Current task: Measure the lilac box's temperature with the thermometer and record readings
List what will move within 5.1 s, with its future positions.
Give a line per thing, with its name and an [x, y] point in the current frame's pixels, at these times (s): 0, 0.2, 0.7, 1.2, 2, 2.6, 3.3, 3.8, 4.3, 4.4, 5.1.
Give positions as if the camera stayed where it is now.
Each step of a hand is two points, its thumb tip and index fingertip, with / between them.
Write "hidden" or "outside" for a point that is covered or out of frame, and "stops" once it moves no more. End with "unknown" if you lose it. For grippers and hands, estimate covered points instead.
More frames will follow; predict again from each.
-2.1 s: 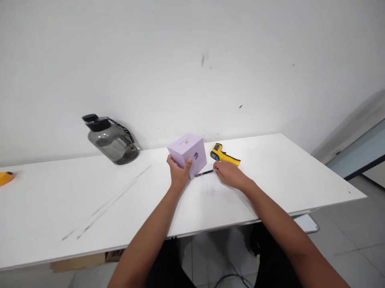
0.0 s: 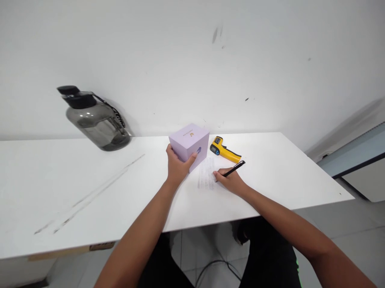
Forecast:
lilac box: [189, 146] [189, 145] [189, 145] [190, 146] [189, 145] [186, 146] [188, 146] [187, 146] [182, 142] stops
yellow infrared thermometer: [223, 150] [223, 150] [223, 150] [223, 150] [221, 150] [220, 156] [209, 161] [217, 153] [226, 148] stops
black pen: [230, 171] [230, 171] [231, 171] [233, 168] [215, 167] stops
left hand: [196, 154]/[174, 143] [195, 154]/[174, 143] [195, 153]/[174, 142] [196, 153]/[175, 142] [198, 160]/[171, 141] [185, 150]/[169, 140] [188, 152]/[174, 141] [187, 149]/[171, 141] [189, 151]/[164, 139] stops
right hand: [211, 172]/[218, 182] [212, 172]/[218, 181] [212, 171]/[219, 181] [213, 168]/[219, 178] [218, 156]/[221, 145] [209, 166]/[213, 163] [203, 175]/[203, 168] [207, 163]/[212, 155] [214, 157]/[218, 151] stops

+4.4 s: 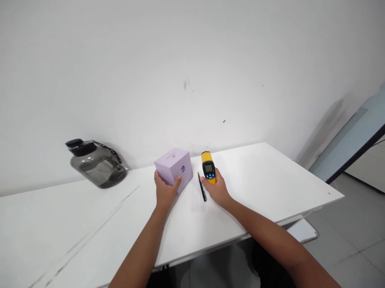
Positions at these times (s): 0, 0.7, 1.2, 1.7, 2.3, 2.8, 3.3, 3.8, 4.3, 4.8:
yellow infrared thermometer: [208, 169] [209, 169] [208, 169] [207, 170] [207, 169] [205, 169] [216, 165] stops
black pen: [202, 187] [202, 187] [202, 187] [202, 187] [202, 187] [202, 187] [202, 187] [202, 187] [221, 207] [222, 192]
right hand: [200, 178]/[205, 171] [200, 177]/[205, 173] [200, 179]/[205, 174] [200, 180]/[205, 174] [200, 180]/[205, 174] [206, 180]/[209, 168] [215, 172]/[219, 164] [208, 181]/[199, 183] [208, 188]/[215, 194] [204, 193]/[215, 201]

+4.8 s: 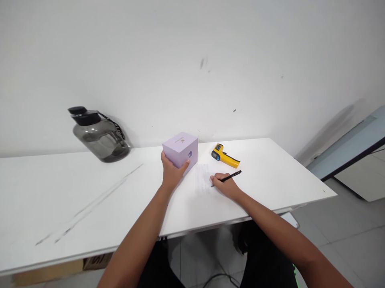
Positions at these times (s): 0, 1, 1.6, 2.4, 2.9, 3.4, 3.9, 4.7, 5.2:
yellow infrared thermometer: [223, 155] [223, 155] [223, 155] [223, 155] [223, 155] [223, 155] [223, 155] [219, 152] [207, 155]
black pen: [227, 178] [225, 179] [226, 178] [225, 179] [230, 174] [224, 179] [209, 167] [215, 173] [215, 173]
right hand: [209, 177]/[218, 186] [210, 179]/[219, 186] [211, 177]/[219, 185] [210, 179]/[220, 185] [213, 167]/[212, 178] [221, 167]/[218, 163] [219, 170]/[217, 163] [218, 157]/[224, 150] [200, 165]/[203, 165]

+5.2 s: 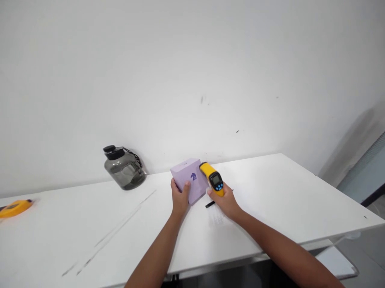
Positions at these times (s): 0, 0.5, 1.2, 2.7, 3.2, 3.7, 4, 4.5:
yellow infrared thermometer: [214, 178] [208, 184] [207, 185] [217, 174] stops
right hand: [207, 189]/[211, 188] [203, 198]/[206, 194] [203, 199]/[206, 195] [212, 183]/[217, 171] stops

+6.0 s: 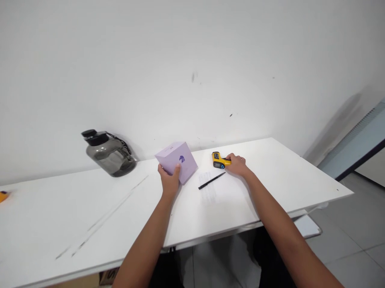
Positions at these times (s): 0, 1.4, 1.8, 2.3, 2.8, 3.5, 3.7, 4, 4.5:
lilac box: [177, 162] [179, 161] [180, 161] [181, 161] [181, 161] stops
black pen: [212, 181] [227, 188] [227, 188] [228, 188] [230, 187] [230, 186] [230, 187] [232, 185] [214, 183]
left hand: [179, 164]/[163, 161] [184, 165]/[166, 159] [185, 164]/[166, 159] [187, 166]/[167, 159] [187, 166]/[167, 158] [191, 169]/[170, 158] stops
right hand: [227, 167]/[226, 160] [214, 187]/[221, 197] [215, 190]/[221, 198] [215, 188]/[223, 197] [215, 187]/[224, 195] [215, 187]/[225, 195] [215, 187]/[225, 195] [215, 187]/[224, 195] [203, 173]/[205, 175]

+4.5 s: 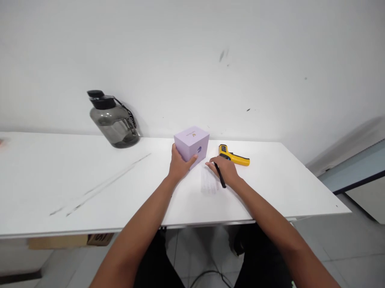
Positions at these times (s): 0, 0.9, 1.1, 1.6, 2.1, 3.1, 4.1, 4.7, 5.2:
yellow infrared thermometer: [232, 156] [229, 155] [230, 152] [214, 159] stops
black pen: [220, 174] [203, 176] stops
left hand: [198, 156]/[178, 141] [193, 152]/[175, 140] [188, 148]/[173, 141] [189, 147]/[175, 143] [192, 151]/[177, 143] stops
right hand: [209, 162]/[210, 165] [225, 161]/[230, 154] [225, 158]/[231, 152] [214, 158]/[209, 167] [214, 160]/[207, 167] stops

